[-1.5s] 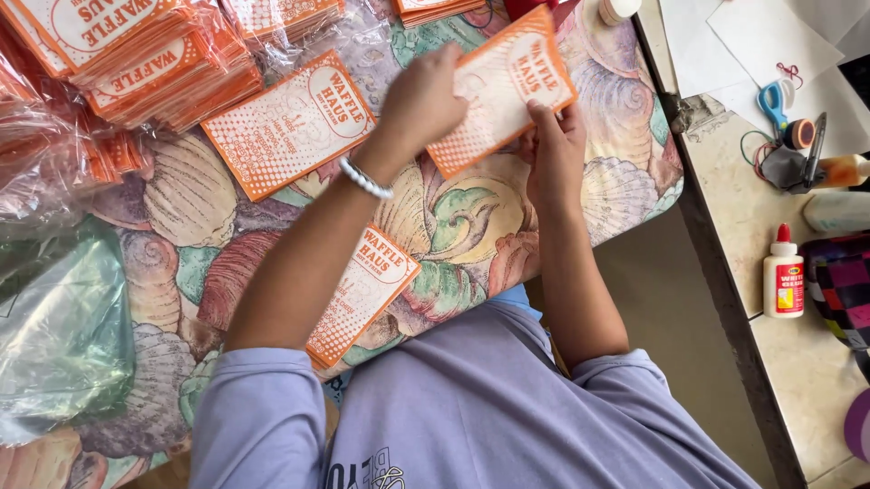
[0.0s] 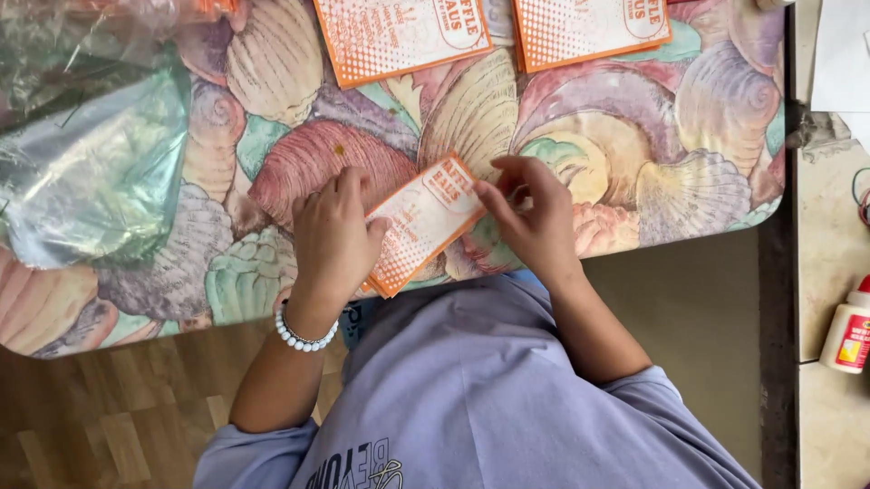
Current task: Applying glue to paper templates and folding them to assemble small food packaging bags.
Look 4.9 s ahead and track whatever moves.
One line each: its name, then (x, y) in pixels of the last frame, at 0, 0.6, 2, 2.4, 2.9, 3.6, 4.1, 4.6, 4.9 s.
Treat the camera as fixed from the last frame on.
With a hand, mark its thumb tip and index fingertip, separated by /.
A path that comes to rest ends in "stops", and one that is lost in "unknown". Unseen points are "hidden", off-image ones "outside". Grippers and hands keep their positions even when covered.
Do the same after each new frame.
Waffle Haus paper template: (421, 224) (468, 190) (572, 134) (574, 135) (636, 121) (714, 141) (752, 164) (708, 164) (690, 179)
Waffle Haus paper template: hidden hidden (521, 191) (517, 163) (646, 158) stops
Waffle Haus paper template: hidden hidden (504, 177) (488, 168) (507, 162) stops
Waffle Haus paper template: hidden (385, 165) (420, 167) (414, 161) (408, 165) stops
Waffle Haus paper template: hidden (345, 176) (326, 185) stops
left hand: (386, 228)/(369, 184) (386, 215)/(375, 208) (426, 256)/(432, 204) (488, 253)/(505, 206) (512, 247)/(533, 209) (587, 212)/(617, 186) (661, 241)/(712, 177) (610, 227)/(641, 197) (610, 235)/(636, 210)
right hand: (473, 189)/(492, 166) (449, 189)/(460, 182) (572, 135)/(577, 129) (584, 130)/(595, 149) (640, 127)/(661, 145) (713, 185)/(746, 185) (673, 246)/(689, 203) (708, 220)/(734, 188) (823, 318)/outside

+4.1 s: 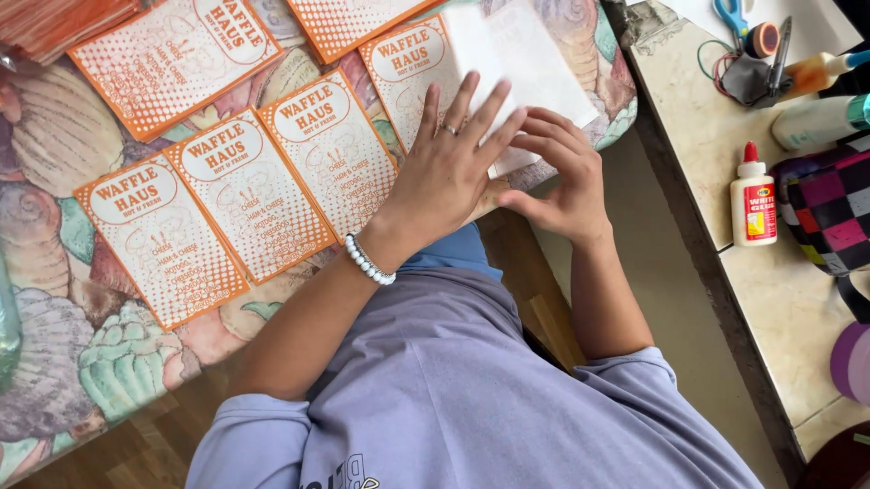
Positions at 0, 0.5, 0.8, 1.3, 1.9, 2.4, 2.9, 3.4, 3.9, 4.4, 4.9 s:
white glue bottle with red cap: (753, 204) (753, 204) (752, 196) (807, 191) (570, 162) (560, 176) (574, 167) (576, 167) (571, 168) (589, 164) (627, 135)
Waffle Haus paper template: (523, 82) (510, 95) (501, 117) stops
left hand: (514, 185)/(521, 106) (463, 188)/(482, 149) (467, 195)/(481, 163) (463, 198)/(478, 170) (468, 207)/(469, 184) (465, 212)/(465, 190) (465, 208)/(464, 188) stops
right hand: (501, 187)/(509, 139) (554, 148)/(565, 108) (714, 202)/(782, 181) (799, 211)/(847, 209) (550, 166)/(576, 143) (519, 177)/(539, 187) (536, 163)/(556, 167) (540, 159)/(553, 169) (536, 161)/(554, 166) (559, 151)/(574, 157) (602, 126)/(616, 130)

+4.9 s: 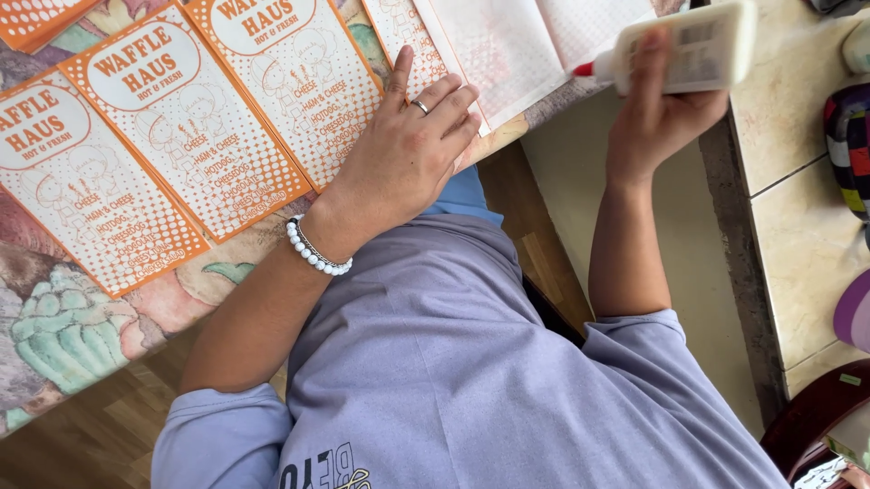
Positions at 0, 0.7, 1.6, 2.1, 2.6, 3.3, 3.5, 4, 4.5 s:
white glue bottle with red cap: (676, 52) (742, 95) (576, 121) (618, 95) (670, 68) (674, 63) (767, 41) (813, 148) (795, 142)
Waffle Haus paper template: (537, 34) (490, 48) (471, 64) (471, 65) (472, 70) (478, 66) (482, 66) (505, 65) (531, 63)
left hand: (472, 141)/(473, 118) (469, 134)/(492, 94) (452, 136)/(459, 123) stops
right hand: (657, 38)/(671, 45) (737, 89)/(730, 87) (537, 121)/(557, 125) (578, 89)/(595, 93) (635, 61)/(658, 61) (645, 56)/(675, 53) (757, 31)/(757, 28) (806, 145)/(848, 160) (852, 155)/outside

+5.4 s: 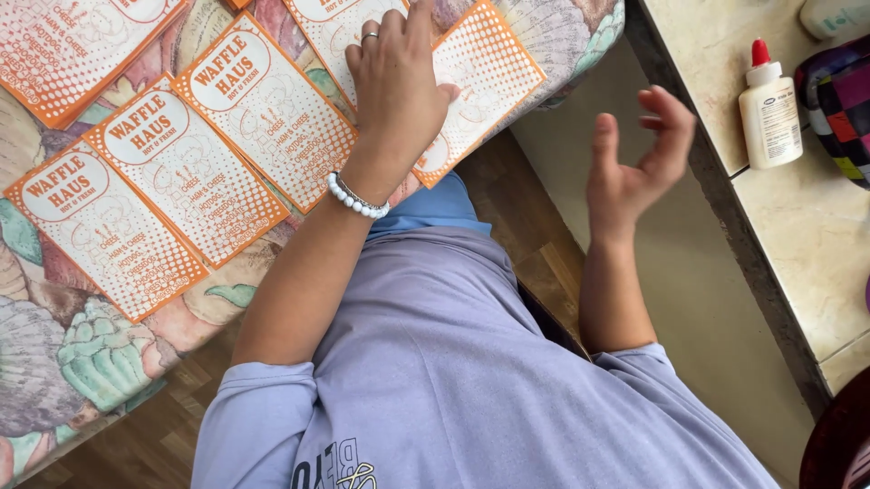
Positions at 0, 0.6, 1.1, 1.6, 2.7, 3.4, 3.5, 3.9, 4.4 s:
Waffle Haus paper template: (473, 88) (414, 171) (313, 233) (247, 224) (303, 161) (305, 164) (304, 165) (318, 159) (463, 151)
left hand: (453, 93)/(432, 1) (408, 146)/(391, 123) (311, 173)/(315, 167) (270, 167)/(271, 161) (224, 140)/(236, 136) (227, 135)/(239, 130) (225, 133)/(238, 127) (232, 131)/(244, 125) (431, 189)/(434, 142)
right hand: (611, 115)/(651, 95) (450, 127)/(546, 23) (413, 147)/(465, 78) (350, 145)/(372, 104) (444, 74)/outside (443, 64)/(479, 13) (443, 65)/(477, 15) (454, 62)/(488, 16) (519, 71)/(513, 61)

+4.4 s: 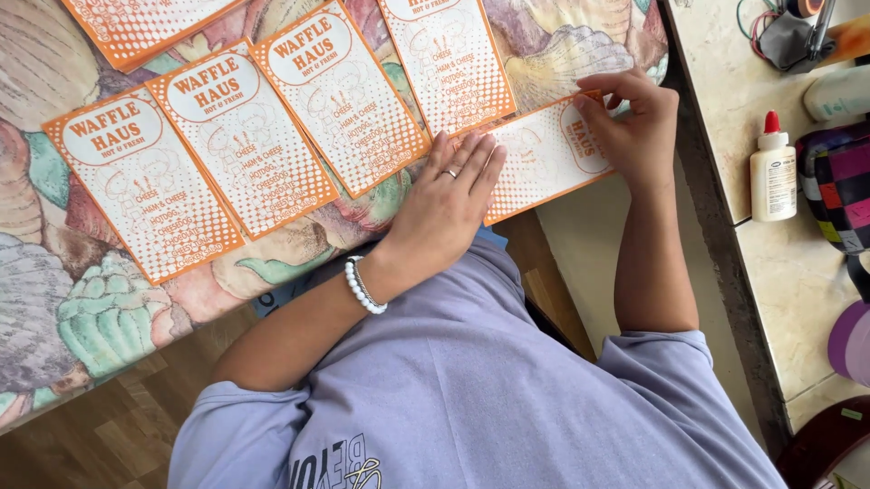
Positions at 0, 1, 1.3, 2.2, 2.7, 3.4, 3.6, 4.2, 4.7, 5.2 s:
white glue bottle with red cap: (772, 175) (772, 175) (772, 175) (772, 175) (772, 175) (772, 175) (771, 166) (861, 163) (640, 166) (531, 147)
Waffle Haus paper template: (541, 158) (555, 151) (603, 67) (617, 42) stops
Waffle Haus paper template: (446, 52) (446, 52) (448, 46) (529, 56) (554, 66) (520, 64) (523, 65) (529, 68) stops
left hand: (489, 192)/(500, 147) (516, 211)/(522, 151) (502, 121)/(508, 84) (549, 125)/(543, 128) (476, 115)/(456, 82) (470, 117)/(491, 74) (470, 120)/(489, 76) (484, 125)/(531, 85) (490, 132)/(538, 85) (463, 153)/(528, 91)
right hand: (585, 97)/(582, 86) (574, 196)/(608, 164) (636, 81)/outside (571, 105)/(596, 61) (589, 82)/(634, 41) (730, 163)/(804, 144) (745, 188)/(794, 165) outside (617, 151)/(641, 153) (509, 143)/(537, 146)

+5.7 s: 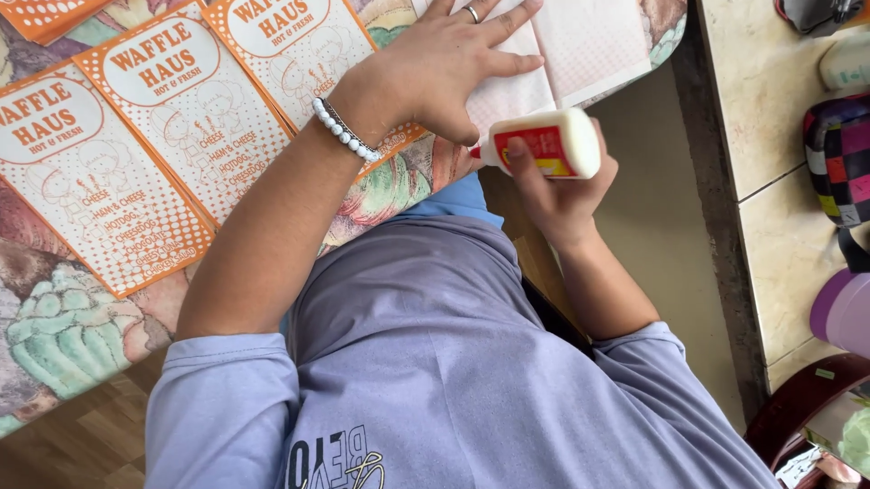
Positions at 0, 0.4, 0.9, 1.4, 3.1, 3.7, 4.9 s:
white glue bottle with red cap: (541, 145) (544, 143) (553, 141) (572, 134) (812, 147) (543, 169) (541, 157)
Waffle Haus paper template: (546, 48) (546, 48) (546, 48) (546, 48) (512, 12) (472, 89) (450, 80)
left hand: (467, 135)/(539, 66) (468, 138)/(541, 65) (472, 140)/(541, 65) (467, 137)/(540, 65) outside (394, 69)/(377, 24) (439, 167)/(442, 140)
right hand: (523, 137)/(560, 138) (522, 138)/(553, 135) (524, 134)/(555, 136) (544, 132)/(598, 124) (806, 135)/(765, 123) (500, 152)/(523, 158) (520, 148)/(586, 150)

